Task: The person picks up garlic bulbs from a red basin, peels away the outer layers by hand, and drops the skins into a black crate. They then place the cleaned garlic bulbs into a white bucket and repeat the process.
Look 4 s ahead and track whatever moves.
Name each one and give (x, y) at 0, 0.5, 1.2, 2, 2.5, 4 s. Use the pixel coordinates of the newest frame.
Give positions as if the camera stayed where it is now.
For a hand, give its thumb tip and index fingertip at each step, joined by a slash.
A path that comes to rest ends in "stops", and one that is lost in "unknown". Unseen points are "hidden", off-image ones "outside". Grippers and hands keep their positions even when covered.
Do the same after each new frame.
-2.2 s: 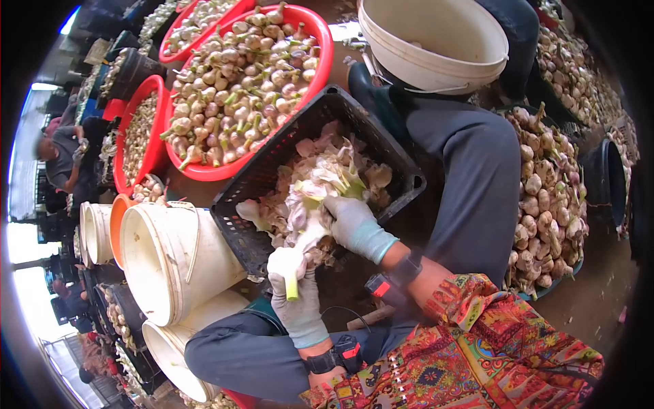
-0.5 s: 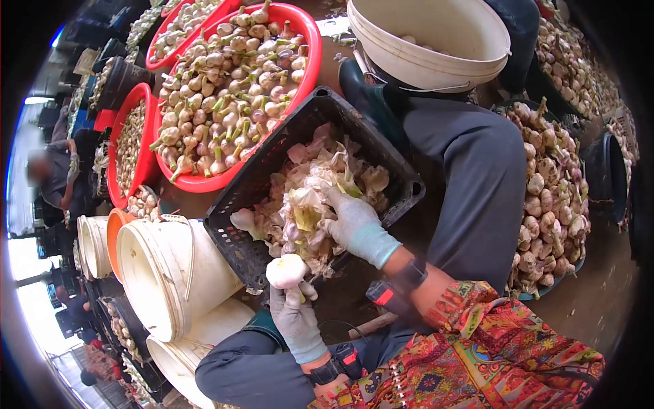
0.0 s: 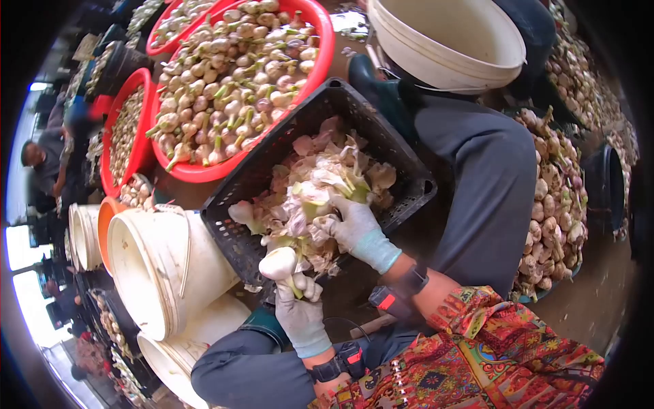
white garlic bulb: (278, 265) (149, 379) hidden hidden hidden hidden
white garlic bulb: hidden hidden hidden (280, 250) (292, 290) (299, 275)
left hand: (278, 285)/(289, 267) (153, 391)/(142, 365) (198, 147)/(178, 145) (257, 260)/(274, 238) (266, 298)/(283, 282) (288, 283)/(290, 259)
right hand: (324, 218)/(328, 211) (320, 233)/(318, 224) (309, 221)/(316, 224) (316, 256)/(298, 228) (323, 278)/(316, 284) (309, 248)/(304, 233)

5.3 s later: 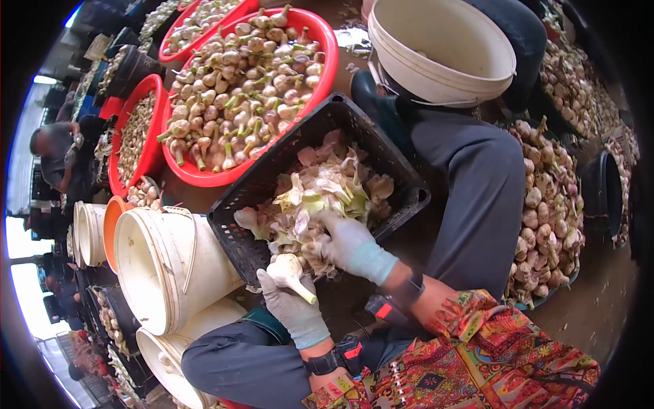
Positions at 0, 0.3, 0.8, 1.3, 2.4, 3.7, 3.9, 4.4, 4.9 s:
white garlic bulb: (285, 271) (291, 271) (311, 259) (294, 275) hidden hidden hidden hidden hidden
small white garlic bulb: hidden hidden hidden hidden hidden (282, 287) (285, 293) (302, 281) (300, 273)
left hand: (257, 276)/(271, 258) (269, 274)/(278, 262) (282, 266)/(300, 252) (258, 278)/(296, 267) (169, 166)/(176, 161) (251, 285)/(272, 280) (259, 286)/(283, 286) (291, 281)/(290, 262) (291, 273)/(289, 262)
right hand: (310, 248)/(315, 219) (306, 275)/(308, 263) (313, 241)/(314, 229) (312, 238)/(317, 218) (317, 247)/(319, 236) (304, 288)/(292, 275) (308, 279)/(307, 288) (305, 269)/(299, 268) (312, 249)/(313, 239)

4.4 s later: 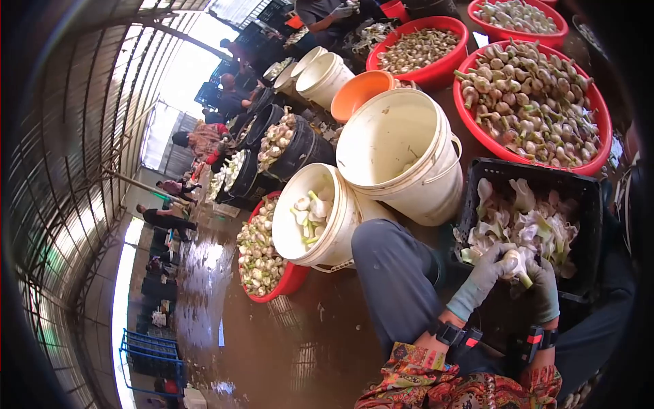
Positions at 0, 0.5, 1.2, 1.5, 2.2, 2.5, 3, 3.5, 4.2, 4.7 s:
small white garlic bulb: (515, 264) (512, 259) (514, 247) (529, 247) (513, 257) (502, 238) hidden hidden hidden hidden
purple-tinged garlic bulb: hidden hidden hidden hidden hidden hidden hidden hidden (515, 195) (498, 258)
left hand: (513, 256)/(514, 246) (511, 253)/(511, 245) (507, 243)/(512, 236) (522, 247)/(524, 243) (509, 259)/(510, 253) (497, 248)/(502, 240) (436, 126)/(446, 117) (512, 147)/(512, 135) (507, 183)/(522, 184) (486, 240)/(495, 250)
right hand: (531, 258)/(522, 254) (528, 254)/(534, 249) (520, 260)/(526, 259) (534, 257)/(542, 254) (534, 245)/(531, 240) (555, 242)/(553, 234) (528, 251)/(533, 249) (537, 239)/(536, 247) (543, 247)/(553, 222) (509, 282)/(511, 260)

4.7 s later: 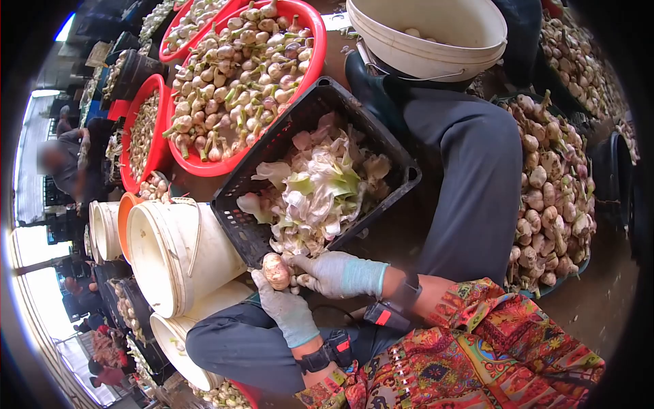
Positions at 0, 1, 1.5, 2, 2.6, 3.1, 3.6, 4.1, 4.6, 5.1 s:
purple-tinged garlic bulb: (276, 271) (297, 264) (286, 254) (268, 266) (264, 257) (276, 255) (281, 265) (272, 254) (277, 248) (280, 251)
left hand: (251, 273)/(272, 263) (277, 267)/(287, 249) (271, 260)/(279, 249) (264, 269)/(260, 256) (261, 261)/(259, 249) (265, 268)/(265, 251) (252, 274)/(275, 248) (251, 264)/(269, 244) (265, 257)/(274, 241) (259, 262)/(274, 239)
right hand: (301, 279)/(289, 257) (308, 255)/(308, 246) (296, 243)/(296, 232) (280, 265)/(287, 257) (280, 249)/(281, 239) (288, 211)/(295, 207) (311, 198)/(310, 190) (287, 253)/(289, 241) (287, 250)/(292, 237) (292, 234)/(297, 228)

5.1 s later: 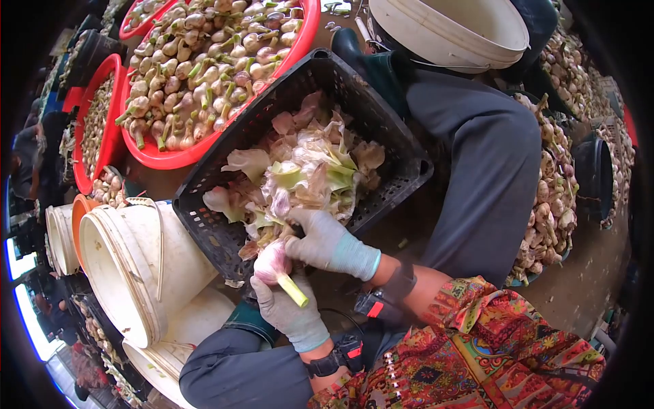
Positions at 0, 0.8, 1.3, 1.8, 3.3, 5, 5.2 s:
purple-tinged garlic bulb: (273, 265) (283, 286) (284, 280) (184, 355) hidden hidden hidden
cream-brown garlic bulb: hidden hidden hidden hidden (257, 225) hidden (298, 250)
left hand: (249, 281)/(262, 249) (242, 288)/(269, 260) (232, 289)/(264, 256) (178, 373)/(171, 349) (229, 220)/(249, 203) unknown
right hand: (288, 243)/(292, 233) (300, 211)/(304, 205) (292, 228)/(302, 223) (303, 217)/(301, 204) (303, 235)/(284, 203) unknown

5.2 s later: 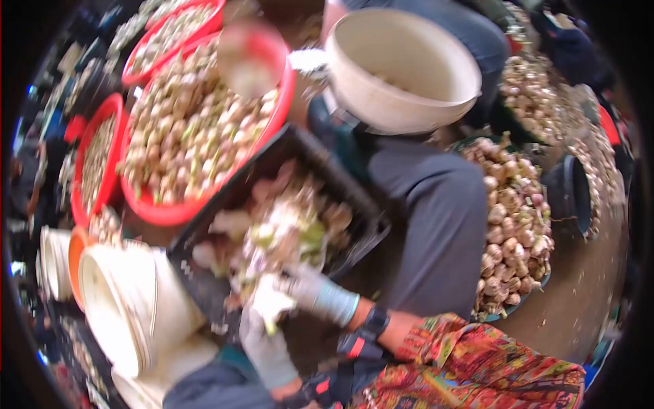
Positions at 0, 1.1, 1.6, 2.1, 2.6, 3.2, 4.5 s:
cream-brown garlic bulb: (271, 300) (265, 305) (263, 298) (258, 303) (259, 302) (263, 304) (266, 303)
right hand: (272, 284)/(267, 277) (275, 301)/(266, 288) (270, 306)/(264, 288) (267, 317)/(272, 297) (274, 314)/(277, 292) (275, 304)/(273, 292) (275, 298)/(273, 285)

